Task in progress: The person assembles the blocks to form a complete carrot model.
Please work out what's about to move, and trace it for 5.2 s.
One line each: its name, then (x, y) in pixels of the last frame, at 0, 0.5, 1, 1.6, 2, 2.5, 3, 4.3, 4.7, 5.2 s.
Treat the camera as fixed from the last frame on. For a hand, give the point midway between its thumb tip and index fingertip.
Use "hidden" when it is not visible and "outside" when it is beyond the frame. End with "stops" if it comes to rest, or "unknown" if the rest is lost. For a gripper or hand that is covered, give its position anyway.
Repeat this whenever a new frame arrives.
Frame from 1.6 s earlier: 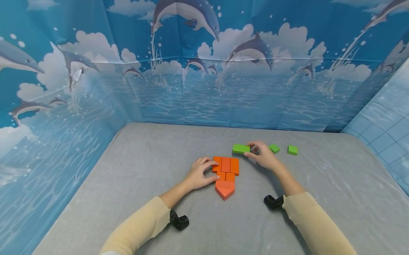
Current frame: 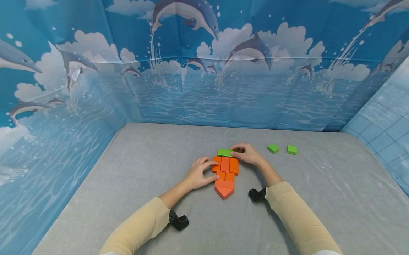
small green square block: (292, 149) (292, 149) (292, 149) (292, 149) (291, 149) (289, 142) (251, 140) (236, 149) stops
right hand: (237, 152) (236, 153) (249, 144) (299, 145) (301, 148) (298, 141) (260, 140) (245, 150) (244, 151) (262, 141)

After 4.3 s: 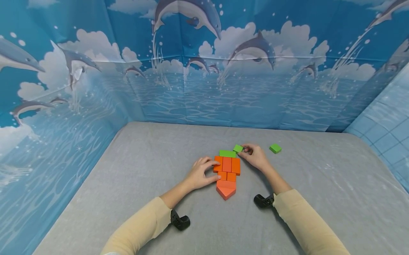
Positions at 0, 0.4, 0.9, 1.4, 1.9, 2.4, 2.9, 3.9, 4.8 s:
small green square block: (275, 149) (275, 149) (275, 149) (275, 149) (275, 149) (268, 144) (238, 137) (218, 146) (218, 147)
right hand: (247, 150) (246, 151) (264, 141) (283, 146) (283, 147) (276, 142) (245, 138) (226, 144) (226, 144)

